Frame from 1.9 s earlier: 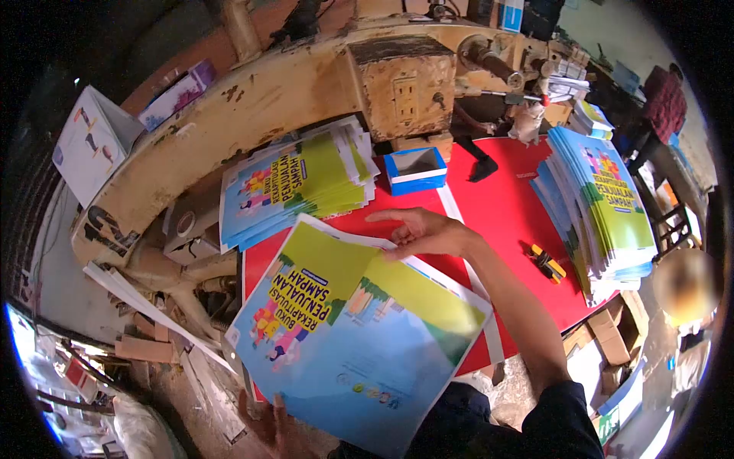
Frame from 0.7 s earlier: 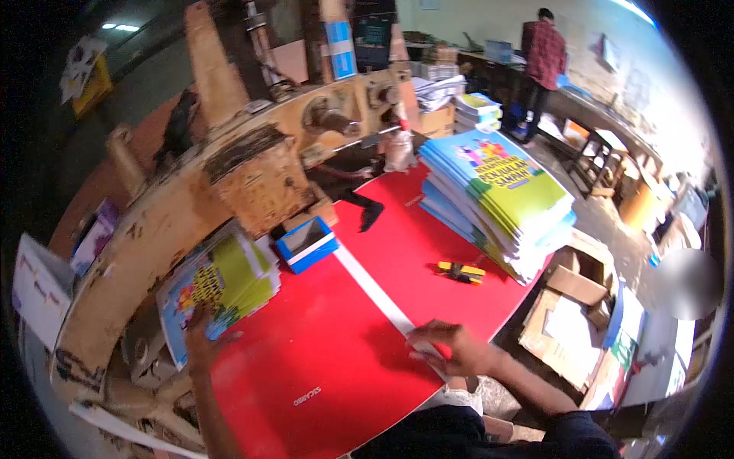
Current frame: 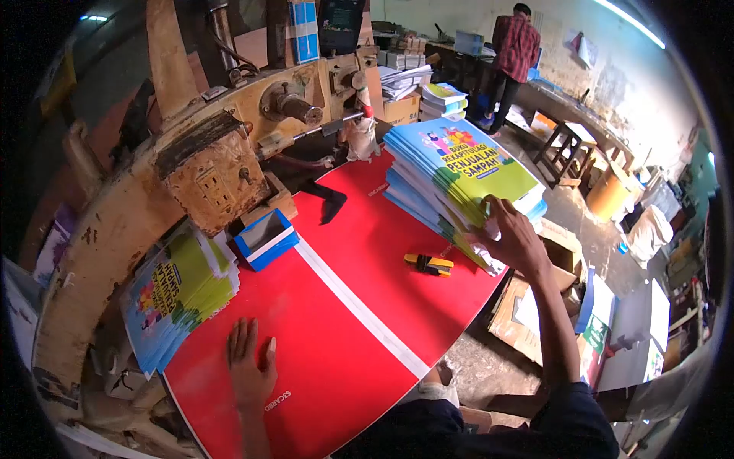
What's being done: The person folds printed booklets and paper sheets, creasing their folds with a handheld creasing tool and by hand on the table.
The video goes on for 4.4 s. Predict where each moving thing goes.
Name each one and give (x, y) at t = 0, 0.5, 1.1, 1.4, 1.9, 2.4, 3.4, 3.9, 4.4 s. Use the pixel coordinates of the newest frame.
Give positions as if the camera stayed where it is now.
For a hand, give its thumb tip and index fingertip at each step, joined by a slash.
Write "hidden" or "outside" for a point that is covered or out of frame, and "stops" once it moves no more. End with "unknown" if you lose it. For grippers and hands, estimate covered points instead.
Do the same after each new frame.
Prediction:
blue and green printed booklet: hidden hidden hidden hidden hidden hidden (296, 374) (308, 351) (315, 362)
small bundle of printed booklets: (468, 164) (468, 164) (468, 164) (468, 164) (468, 162) (467, 159) (205, 375) (230, 352) (260, 369)
right hand: (467, 241)/(488, 203) (475, 230)/(486, 198) (487, 232)/(485, 192) (490, 231)/(485, 192) (483, 231)/(461, 189) (489, 213)/(484, 187) (388, 391)/(388, 382) (388, 364)/(402, 326) (355, 453)/(329, 426)

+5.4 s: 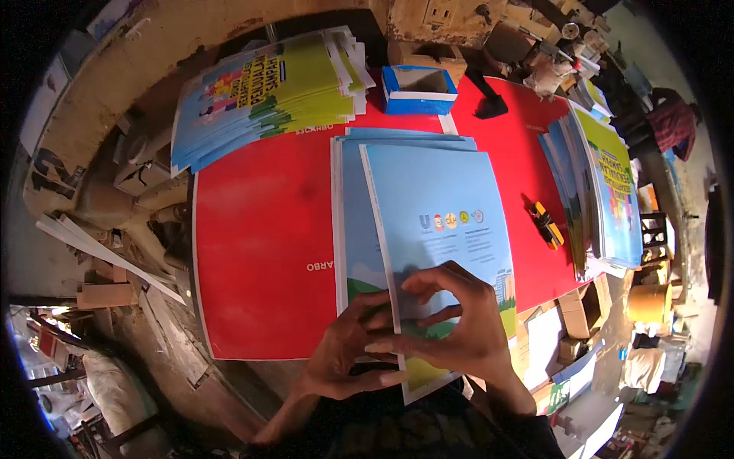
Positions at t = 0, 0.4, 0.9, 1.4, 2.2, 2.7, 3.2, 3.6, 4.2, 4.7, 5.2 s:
blue and green printed booklet: (442, 258) (448, 258) (443, 257) (401, 256) (390, 273) (386, 272) (382, 271) (378, 270) (374, 268) (375, 267) (380, 270)
yellow and black hand tool: (546, 225) (546, 225) (546, 225) (550, 223) (557, 221) (435, 225) (434, 212) (422, 222) (421, 221) (420, 220) (422, 209)
left hand: (399, 372)/(393, 288) (415, 376)/(406, 284) (419, 349)/(403, 281) (242, 302)/(230, 278) (406, 258)/(394, 178) unknown
right hand: (381, 340)/(407, 283) (411, 339)/(435, 297) (424, 331)/(432, 297) (567, 270)/(570, 263) (561, 210)/(554, 207) (423, 240)/(412, 209) (417, 232)/(414, 199) (409, 236)/(401, 209) (417, 236)/(396, 212) (410, 236)/(395, 210) (399, 223)/(397, 207)

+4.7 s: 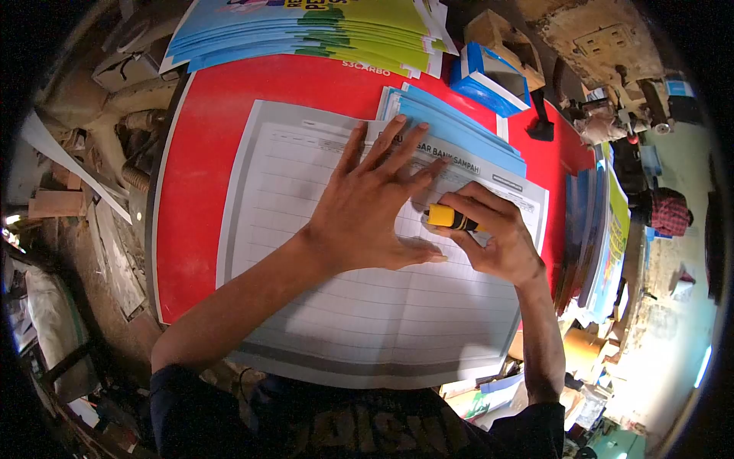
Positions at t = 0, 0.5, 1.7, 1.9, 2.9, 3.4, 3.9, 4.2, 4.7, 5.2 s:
blue and green printed booklet: (396, 258) (405, 265) hidden hidden (394, 258) (396, 257) (398, 258) (409, 261) (427, 266) (438, 269)
yellow and black hand tool: (453, 218) (461, 208) (455, 225) (456, 224) (468, 225) (455, 230) (454, 230) (472, 222) (513, 218) (516, 222)
left hand: (435, 253)/(442, 163) (430, 258)/(436, 149) unknown
right hand: (445, 236)/(441, 202) (443, 219)/(441, 198) (441, 240)/(445, 209) (441, 242)/(442, 210) (441, 237)/(451, 205) (438, 241)/(442, 213) (434, 236)/(441, 210) (459, 224)/(461, 203) (506, 223)/(526, 203) (654, 164)/(684, 160)

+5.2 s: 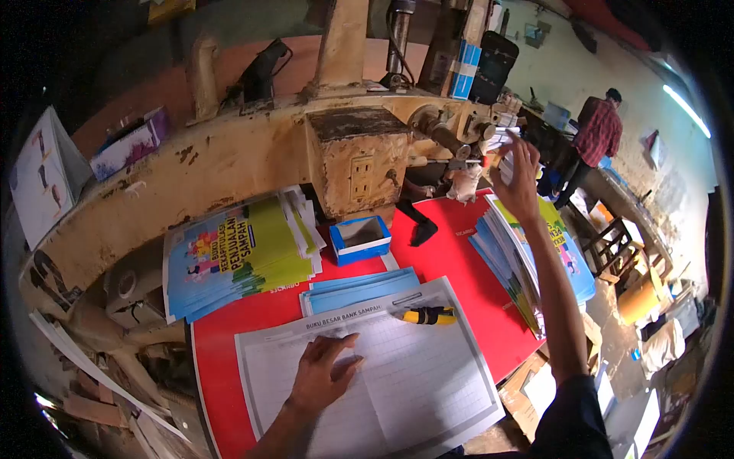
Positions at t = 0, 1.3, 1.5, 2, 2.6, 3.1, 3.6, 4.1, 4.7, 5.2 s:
left hand: (359, 362)/(355, 337) (149, 366)/(170, 364) (249, 321)/(253, 336) (280, 322)/(275, 333) stops
right hand: (496, 168)/(507, 132) (462, 284)/(469, 274) (476, 233)/(482, 216) (491, 129)/(492, 97) (496, 131)/(495, 98) (494, 135)/(495, 112) (492, 123)/(490, 97) (493, 130)/(489, 110) (498, 129)/(495, 103) (489, 186)/(499, 157)

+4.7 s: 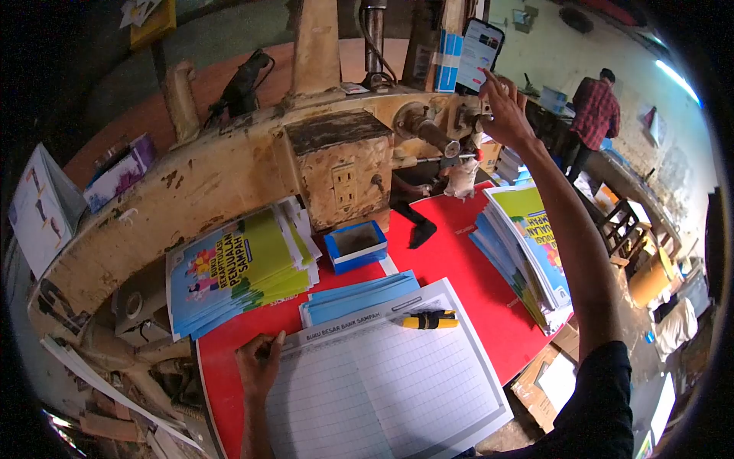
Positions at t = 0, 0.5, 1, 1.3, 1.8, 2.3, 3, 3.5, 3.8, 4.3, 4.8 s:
blue and green printed booklet: (374, 386) (374, 386) (366, 387) (362, 395) (349, 398) stops
yellow and black hand tool: (429, 320) (429, 320) (426, 316) (424, 350) (379, 361) (374, 358) (378, 358) (377, 370) (379, 370) (403, 413) (404, 415)
left hand: (280, 335)/(274, 347) (280, 337)/(275, 349) (383, 412)/(359, 349) (384, 409)/(358, 347) (375, 396)/(318, 338) (375, 395)/(320, 341) (376, 395)/(321, 340) (375, 394)/(338, 340) stops
right hand: (490, 120)/(484, 93) (483, 182)/(491, 150) (426, 330)/(428, 307) (408, 367)/(411, 350) (372, 373)/(364, 354) (367, 373)/(358, 357) (374, 377)/(361, 356) (383, 378)/(360, 366) (387, 378)/(364, 367) (404, 424)/(388, 406) (411, 421)/(388, 409)

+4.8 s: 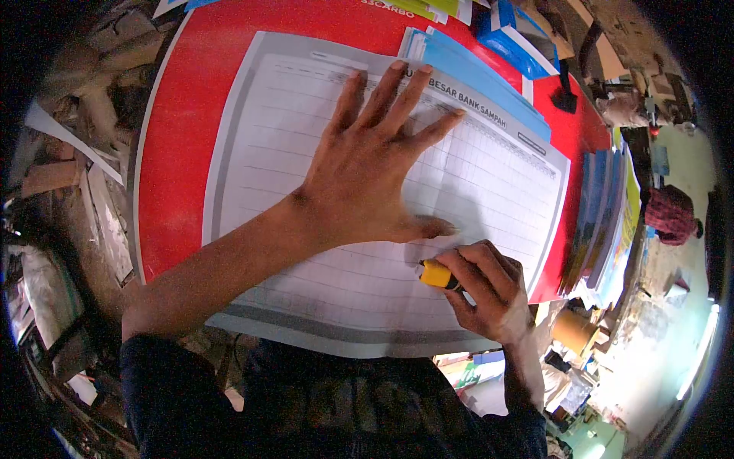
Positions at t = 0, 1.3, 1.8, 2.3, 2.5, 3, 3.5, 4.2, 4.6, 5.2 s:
blue and green printed booklet: (407, 204) (407, 206) (409, 210) (412, 213) (411, 211) (410, 210) (408, 208) (426, 221) (456, 212) (501, 115)
yellow and black hand tool: (443, 277) (446, 280) (435, 288) (436, 289) (441, 286) (438, 282) (441, 281) (565, 275) (574, 251) hidden
left hand: (437, 222)/(457, 115) (441, 219)/(453, 116) (440, 218)/(452, 116) (441, 222)/(458, 116) (439, 222)/(456, 117) (439, 222)/(454, 117) (439, 224)/(454, 118) (400, 358)/(442, 294) (372, 359)/(421, 341) unknown
right hand: (444, 289)/(443, 259) (431, 297)/(435, 264) (430, 308)/(433, 275) (439, 304)/(435, 284) (432, 306)/(440, 277) (428, 304)/(435, 265) (423, 303)/(438, 264) (577, 275)/(568, 256) (577, 247)/(574, 236) (561, 249)/(564, 236)

